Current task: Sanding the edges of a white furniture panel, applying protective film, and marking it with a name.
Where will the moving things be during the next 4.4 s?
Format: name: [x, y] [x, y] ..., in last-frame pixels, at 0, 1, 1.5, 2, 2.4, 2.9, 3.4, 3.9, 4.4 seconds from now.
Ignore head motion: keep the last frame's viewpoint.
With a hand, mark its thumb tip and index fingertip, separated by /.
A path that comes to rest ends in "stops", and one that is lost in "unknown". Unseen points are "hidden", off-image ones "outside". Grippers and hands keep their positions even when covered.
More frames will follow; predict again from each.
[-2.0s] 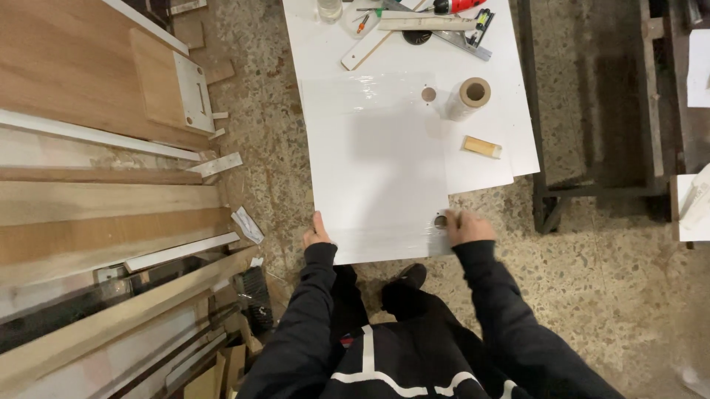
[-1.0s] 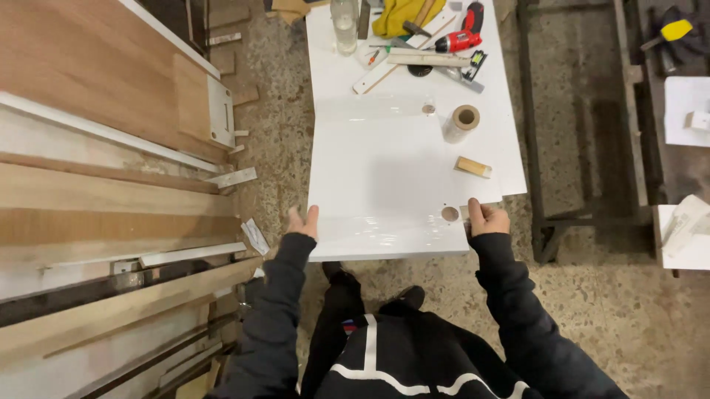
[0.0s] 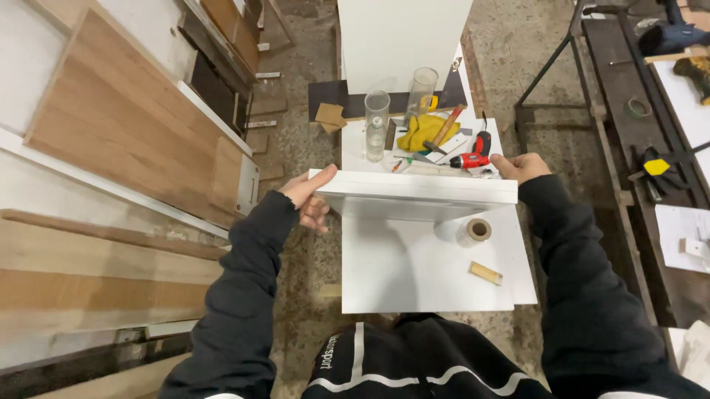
white film-wrapped furniture panels: [410, 197] [409, 186] [387, 278] [386, 287] [385, 290] stops
left hand: [332, 167]/[337, 189] [333, 154]/[330, 145] [360, 304]/[347, 308] [382, 365]/[370, 361] [389, 370]/[367, 371] [387, 342]/[388, 341] [391, 349]/[387, 345] [389, 357]/[386, 353] [384, 346]/[384, 344]
right hand: [494, 159]/[504, 184] [500, 134]/[486, 156] [482, 229]/[472, 252] [427, 273]/[437, 290] [426, 279]/[442, 291] [423, 290]/[438, 292] [402, 330]/[399, 328] [400, 330]/[400, 326] [402, 338]/[402, 332]

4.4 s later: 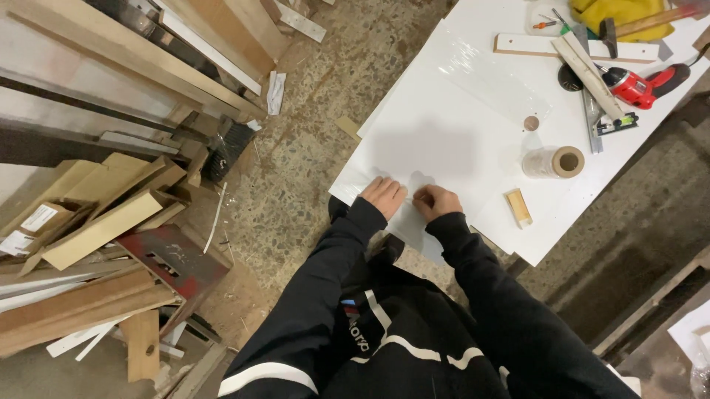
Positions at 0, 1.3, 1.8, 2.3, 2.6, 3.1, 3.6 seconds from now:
white film-wrapped furniture panels: [439, 141] [439, 141] [439, 141] [439, 141] [439, 141] [424, 155] [422, 156]
left hand: [398, 193]/[398, 192] [392, 202]/[398, 192] [394, 200]/[400, 190] [397, 195]/[398, 191] [382, 184]/[375, 172] [332, 172]/[319, 165] [341, 186]/[338, 172]
right hand: [416, 202]/[420, 197] [418, 210]/[409, 203] [404, 210]/[404, 208] [418, 216]/[418, 214] [423, 219]/[432, 207] [436, 258]/[438, 260] [425, 243]/[438, 235]

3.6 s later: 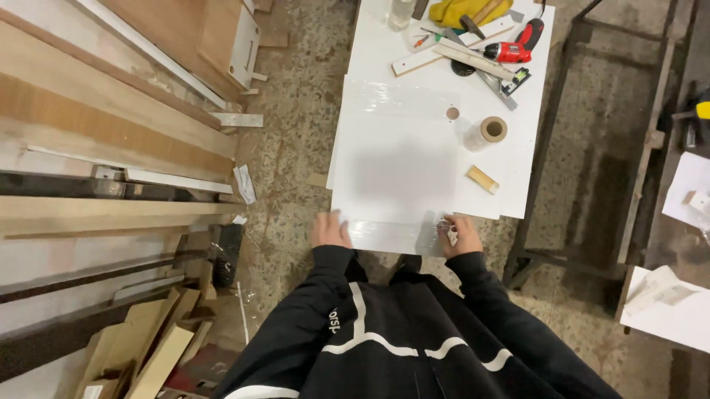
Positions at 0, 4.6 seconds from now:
left hand: [349, 225]/[339, 215] outside
right hand: [443, 230]/[449, 217] outside

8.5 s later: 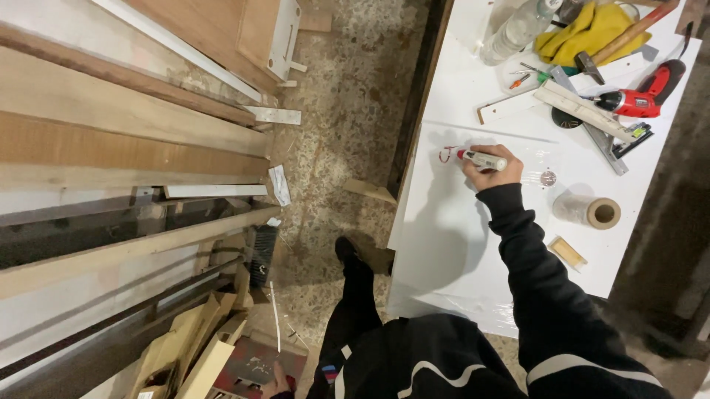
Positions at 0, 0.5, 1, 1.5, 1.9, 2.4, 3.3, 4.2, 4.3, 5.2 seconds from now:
white marker with red tip: [483, 160] [493, 163] [499, 165] [522, 172] [523, 168] [522, 168] [531, 177] [527, 354] outside outside
red marker cap: hidden hidden [294, 390] [292, 382] [292, 380] [290, 382] [289, 380] [402, 328] [431, 361] outside
right hand: [467, 161]/[473, 151] [479, 164]/[485, 154] [480, 166]/[492, 157] [507, 173]/[513, 162] [511, 169]/[516, 160] [511, 168]/[515, 159] [518, 179]/[525, 172] [540, 357]/[518, 328] outside/[529, 390] outside

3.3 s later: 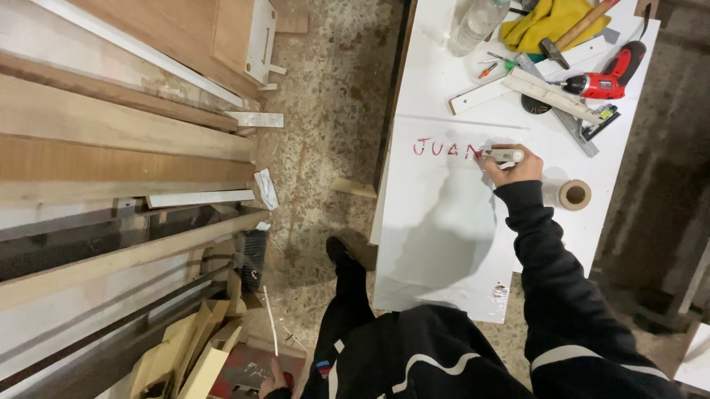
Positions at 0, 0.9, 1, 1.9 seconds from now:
white marker with red tip: [501, 155] [500, 324] [506, 388] outside
red marker cap: [287, 379] [379, 311] [405, 339] outside
left hand: [275, 352]/[283, 386] [393, 321]/[388, 299] [420, 360]/[419, 328] outside
right hand: [490, 158]/[496, 150] [511, 326]/[491, 300] [527, 396]/[501, 358] outside

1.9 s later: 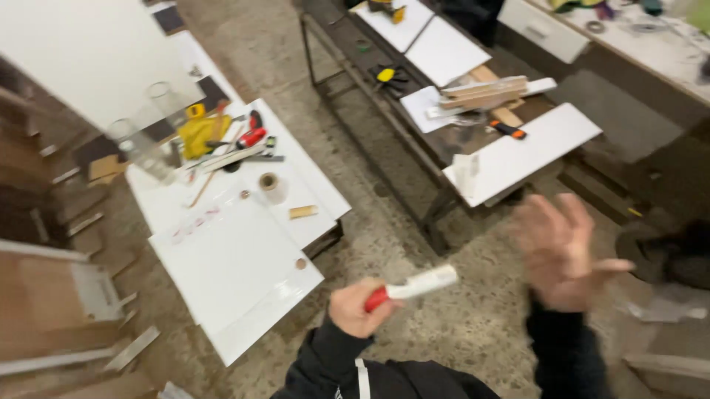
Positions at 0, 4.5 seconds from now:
left hand: [396, 297]/[385, 286] outside
right hand: [630, 266]/[558, 195] [222, 264]/[220, 257]

